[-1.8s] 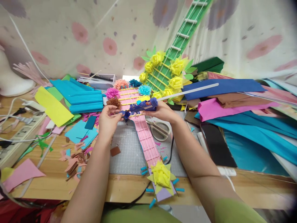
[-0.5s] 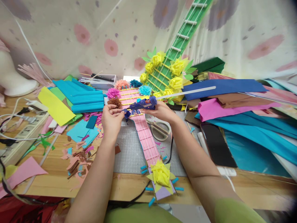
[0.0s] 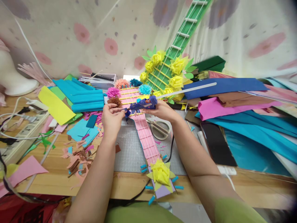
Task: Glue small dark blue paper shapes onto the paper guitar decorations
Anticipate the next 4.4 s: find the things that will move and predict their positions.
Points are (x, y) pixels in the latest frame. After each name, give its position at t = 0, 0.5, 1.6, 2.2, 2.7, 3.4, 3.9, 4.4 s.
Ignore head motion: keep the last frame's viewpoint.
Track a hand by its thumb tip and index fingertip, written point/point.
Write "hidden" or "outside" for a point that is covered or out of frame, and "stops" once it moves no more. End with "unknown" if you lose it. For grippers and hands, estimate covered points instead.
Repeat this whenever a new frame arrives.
blue hot glue gun: (145, 104) (169, 108) hidden (163, 114) stops
left hand: (125, 111)/(115, 106) (128, 97)/(119, 89) (125, 110)/(125, 96) (126, 108)/(131, 96) (128, 106)/(128, 92) (130, 108)/(131, 95) (129, 115)/(131, 114) (129, 114)/(131, 111)
right hand: (141, 112)/(140, 106) (162, 112)/(162, 107) (152, 118)/(155, 113) (131, 109)/(129, 99) (131, 107)/(133, 99) (130, 108)/(132, 100) (137, 107)/(136, 101) (136, 108)/(134, 103)

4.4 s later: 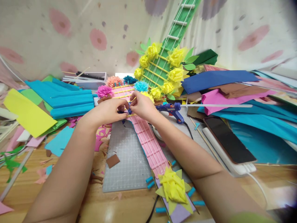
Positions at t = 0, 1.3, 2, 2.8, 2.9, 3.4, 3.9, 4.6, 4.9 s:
left hand: (126, 115)/(128, 112) (121, 113)/(124, 114) (120, 113)/(123, 113) (114, 95)/(116, 93) (114, 95)/(117, 92) (120, 98)/(120, 95) (119, 100)/(121, 99) (144, 121)/(142, 126) (142, 118)/(139, 124)
right hand: (133, 107)/(130, 102) (129, 112)/(127, 106) (129, 108)/(129, 102) (148, 104)/(146, 102) (150, 107)/(147, 106) (157, 114)/(158, 118) (150, 115)/(152, 114) (141, 119)/(149, 119) (139, 119)/(146, 119)

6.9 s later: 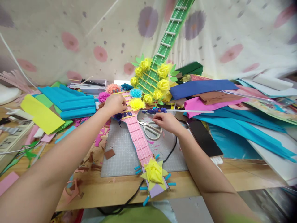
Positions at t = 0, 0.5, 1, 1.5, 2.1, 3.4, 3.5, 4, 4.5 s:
blue hot glue gun: (159, 111) (159, 111) (159, 111) (159, 111) (159, 111) (159, 111) (159, 111) (158, 113) (165, 101)
small dark blue paper shape: hidden hidden hidden hidden hidden (124, 103) (122, 103) (121, 105) (122, 109)
left hand: (125, 105)/(124, 106) (130, 108)/(126, 109) (130, 108)/(126, 108) (120, 108)/(121, 106) (119, 107)/(121, 104) (125, 106)/(122, 103) (123, 106)/(121, 103) (121, 105)/(121, 103) (124, 113)/(121, 105)
right hand: (154, 120)/(153, 122) (134, 112)/(135, 110) (125, 108)/(127, 103) (146, 118)/(148, 117) (133, 115)/(129, 111) (127, 105)/(131, 102) (131, 108)/(134, 106) (161, 121)/(165, 118) (158, 107)/(160, 110)

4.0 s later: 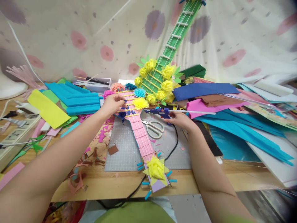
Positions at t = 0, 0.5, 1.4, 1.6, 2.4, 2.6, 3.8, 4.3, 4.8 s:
blue hot glue gun: (161, 113) (169, 101) (144, 108) (144, 109) (161, 103) (166, 109) (161, 110) stops
left hand: (125, 104)/(126, 101) (128, 111)/(125, 103) (126, 113)/(123, 104) (126, 113)/(123, 104) (126, 111)/(125, 102) (123, 108)/(123, 98) (120, 111)/(131, 92) (123, 111)/(128, 91) (126, 112)/(131, 94)
right hand: (164, 120)/(167, 118) (162, 107)/(163, 109) (141, 113)/(141, 111) (141, 113)/(140, 111) (155, 107)/(156, 107) (162, 113)/(163, 111) (125, 114)/(127, 105) (127, 112)/(132, 105) (127, 112)/(131, 105)

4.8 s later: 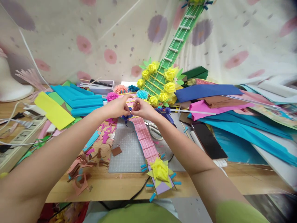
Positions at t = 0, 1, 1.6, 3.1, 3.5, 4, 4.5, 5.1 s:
left hand: (129, 114)/(134, 96) (127, 114)/(128, 115) (126, 114)/(128, 114) (120, 103)/(122, 102) (125, 108)/(126, 107) (124, 107)/(125, 107) (126, 106)/(127, 105) (132, 113)/(133, 105)
right hand: (131, 113)/(135, 107) (132, 113)/(136, 110) (130, 113)/(134, 111) (137, 108)/(139, 101) (155, 116)/(153, 116) (169, 127)/(174, 128) (162, 117)/(164, 115) (163, 114)/(163, 117)

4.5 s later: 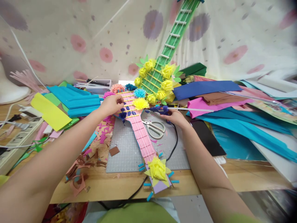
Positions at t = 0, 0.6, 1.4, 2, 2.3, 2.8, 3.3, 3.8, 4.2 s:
blue hot glue gun: (160, 110) (163, 108) (153, 111) (153, 111) (170, 105) (160, 110) stops
left hand: (123, 105)/(124, 104) (128, 112)/(130, 104) (130, 114)/(133, 105) (132, 115)/(134, 106) (130, 114)/(132, 105) (126, 112)/(128, 103) (127, 115)/(136, 96) (128, 117)/(136, 98) (129, 113)/(129, 101)
right hand: (160, 115)/(163, 114) (160, 113)/(161, 116) (150, 117)/(149, 114) (150, 116)/(150, 114) (164, 111)/(166, 113) (158, 115)/(161, 113) (139, 115)/(144, 109) (132, 116)/(135, 109) (131, 113)/(137, 107)

